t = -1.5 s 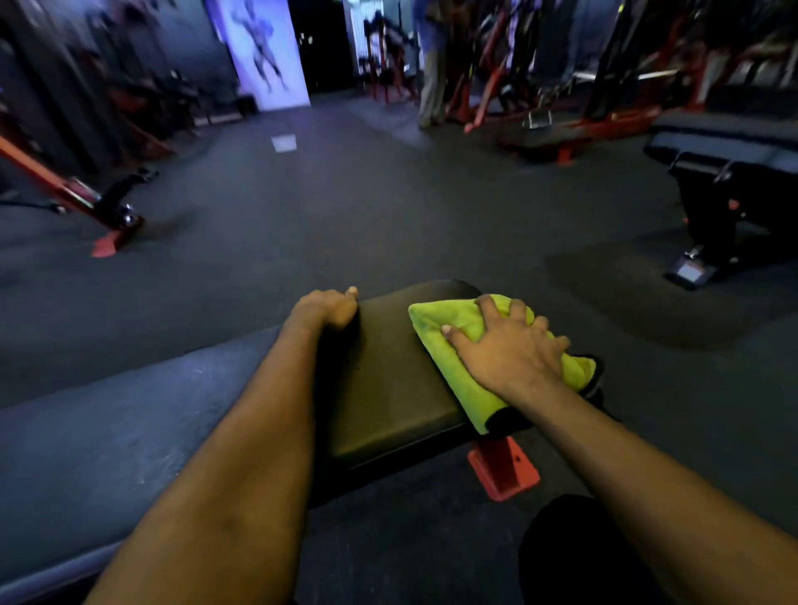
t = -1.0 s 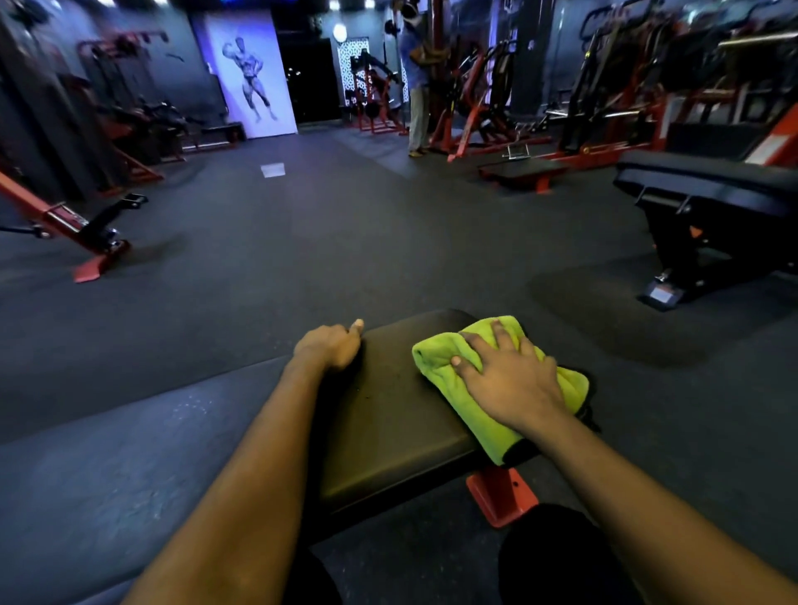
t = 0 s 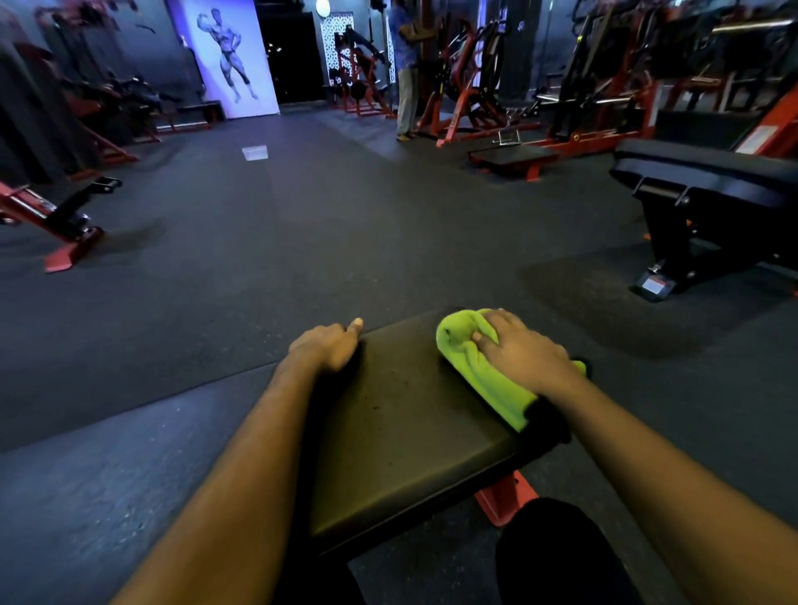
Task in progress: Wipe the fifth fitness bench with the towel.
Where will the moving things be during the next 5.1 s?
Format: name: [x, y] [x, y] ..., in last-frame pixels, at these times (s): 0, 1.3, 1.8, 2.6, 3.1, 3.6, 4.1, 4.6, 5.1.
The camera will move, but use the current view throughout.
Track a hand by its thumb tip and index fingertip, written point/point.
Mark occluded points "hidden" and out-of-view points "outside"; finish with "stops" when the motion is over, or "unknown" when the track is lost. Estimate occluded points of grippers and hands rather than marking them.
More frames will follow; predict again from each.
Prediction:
lime green towel with black trim: [509, 371] [463, 331] [435, 333] [469, 379] [470, 423] [449, 405] [442, 395] [484, 384] [455, 352]
left hand: [358, 319]/[342, 334] [330, 321]/[315, 339] [306, 337]/[294, 346] [306, 352]/[298, 350] [295, 355]/[293, 355] [277, 343]/[269, 352] [277, 349]/[270, 357] stops
right hand: [474, 332]/[480, 316] [425, 317]/[425, 312] [394, 328]/[393, 310] [424, 370]/[436, 342] [417, 399]/[433, 362] [398, 375]/[413, 344] [392, 366]/[408, 338] [441, 358]/[458, 331] [414, 336]/[426, 311]

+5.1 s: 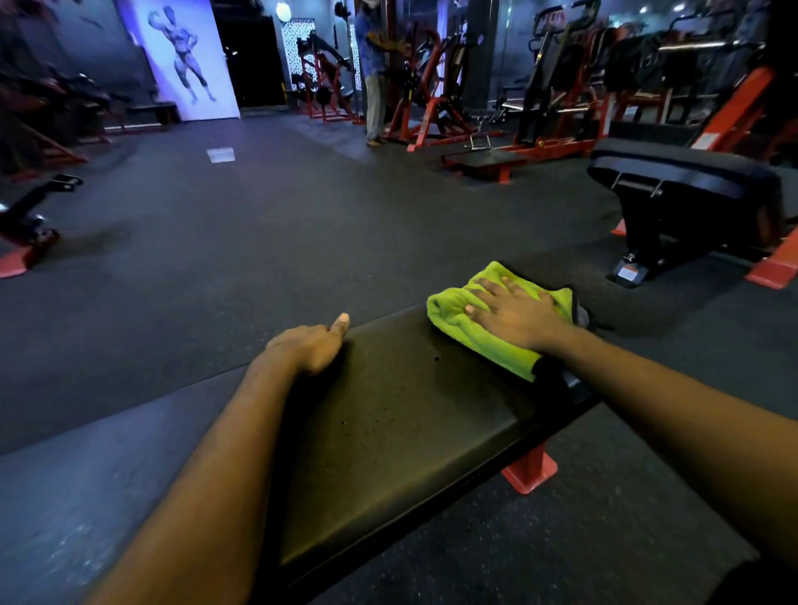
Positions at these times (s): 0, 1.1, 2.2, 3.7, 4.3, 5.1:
lime green towel with black trim: [505, 317] [427, 325] [452, 434] [457, 318] [380, 334] [346, 379]
left hand: [345, 315]/[329, 330] [299, 325]/[281, 341] [297, 331]/[281, 346] [301, 327]/[286, 342] [193, 362]/[186, 374] [193, 367]/[182, 363]
right hand: [468, 303]/[471, 282] [385, 314]/[392, 297] [398, 411]/[398, 374] [418, 307]/[422, 291] [336, 319]/[341, 308] [287, 375]/[292, 349]

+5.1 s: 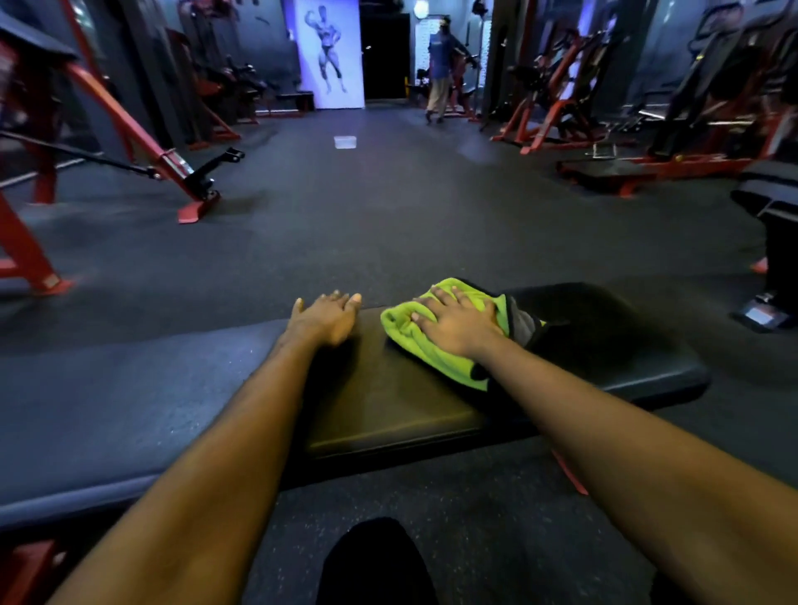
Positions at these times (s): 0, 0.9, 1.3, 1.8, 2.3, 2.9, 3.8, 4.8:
lime green towel with black trim: [455, 331] [446, 379] [439, 350] [386, 354] [382, 363] [371, 412] [346, 328] [301, 392]
left hand: [353, 294]/[340, 293] [206, 427]/[139, 455] [206, 432]/[129, 465] [205, 436]/[125, 465] [204, 437]/[126, 465] [92, 466]/[7, 514] [86, 456]/[8, 518] outside
right hand: [414, 315]/[417, 300] [388, 382]/[390, 339] [392, 365]/[385, 328] [348, 365]/[334, 339] [335, 380]/[320, 351] [318, 480]/[290, 396] [293, 336]/[302, 311] [224, 431]/[225, 377]

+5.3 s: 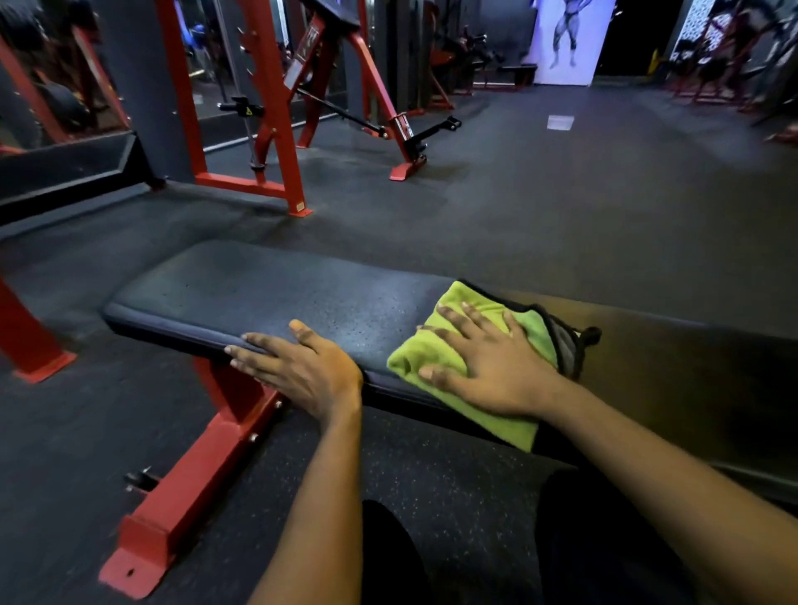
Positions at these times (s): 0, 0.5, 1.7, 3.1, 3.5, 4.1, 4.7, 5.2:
lime green towel with black trim: [484, 358] [463, 317] [406, 286] [380, 298] [384, 294] [630, 339] [736, 396] outside
left hand: [290, 325]/[246, 342] [284, 328]/[245, 342] [229, 316]/[187, 340] [232, 314]/[190, 337] [249, 318]/[207, 330] [416, 309]/[412, 324] [426, 312]/[419, 332] [616, 313]/[596, 319]
right hand: [426, 371]/[425, 324] [407, 320]/[420, 291] [358, 277]/[367, 260] [333, 304]/[324, 280] [341, 294]/[345, 273] [577, 310]/[600, 294] [673, 351]/[712, 341] outside

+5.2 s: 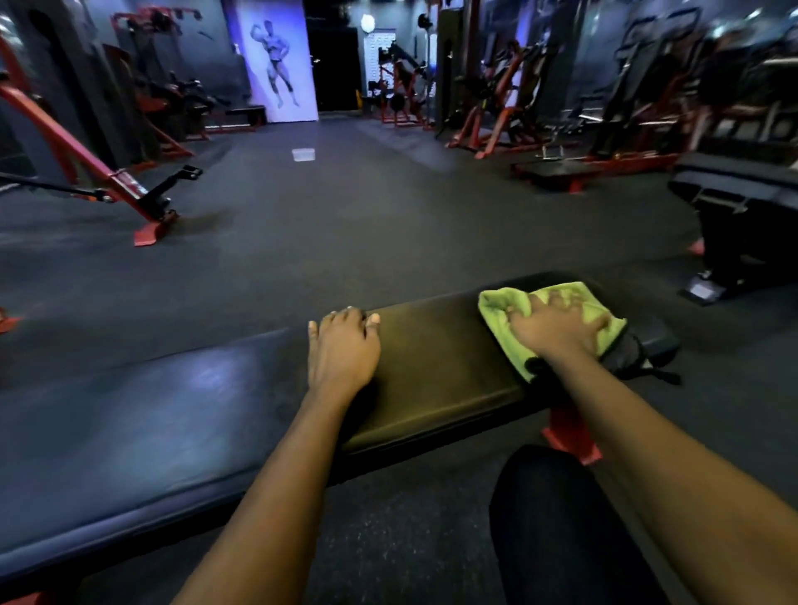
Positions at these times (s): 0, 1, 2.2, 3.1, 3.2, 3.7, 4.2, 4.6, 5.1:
lime green towel with black trim: [555, 327] [590, 294] [493, 351] [339, 341] [292, 371] [257, 357] [235, 388] [108, 486] [48, 445]
left hand: [369, 318]/[361, 328] [382, 297]/[373, 308] [305, 320]/[300, 331] [129, 406]/[143, 426] [81, 433]/[100, 454] outside outside outside outside
right hand: [513, 307]/[533, 295] [556, 271]/[575, 266] [454, 330]/[458, 312] [283, 340]/[289, 323] [230, 385]/[234, 362] [188, 363]/[191, 340] [157, 398]/[156, 366] outside outside

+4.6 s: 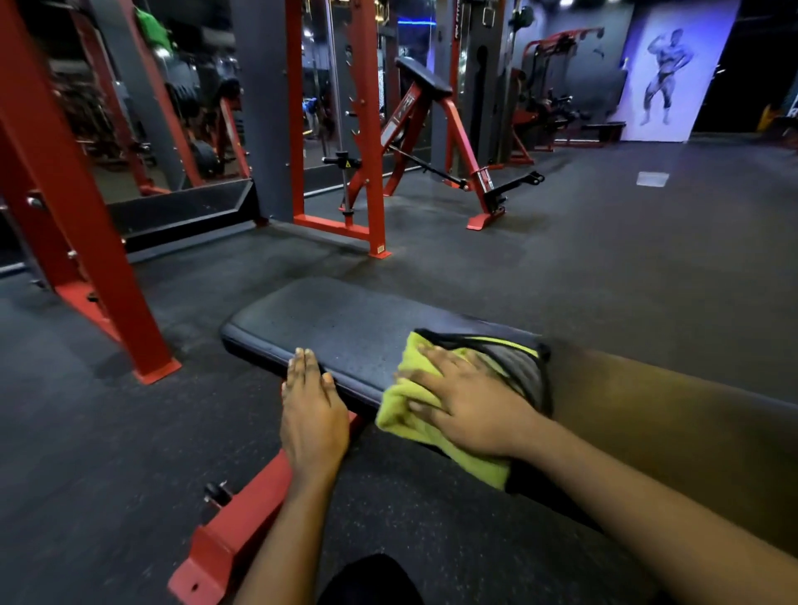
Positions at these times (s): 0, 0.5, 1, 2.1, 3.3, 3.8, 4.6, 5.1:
lime green towel with black trim: [464, 399] [430, 347] [416, 377] [425, 322] [365, 359] [375, 249] [370, 216] [327, 209]
left hand: [323, 377]/[303, 352] [284, 335]/[247, 341] [282, 337]/[249, 338] [277, 340]/[245, 336] [243, 316]/[225, 309] [329, 211]/[318, 216] [269, 160]/[281, 159] [257, 119]/[228, 86]
right hand: [406, 403]/[401, 372] [382, 336]/[392, 323] [356, 378]/[374, 343] [381, 323]/[390, 298] [327, 372]/[312, 345] [376, 192]/[380, 195] [406, 171]/[388, 174] [326, 124]/[326, 133]

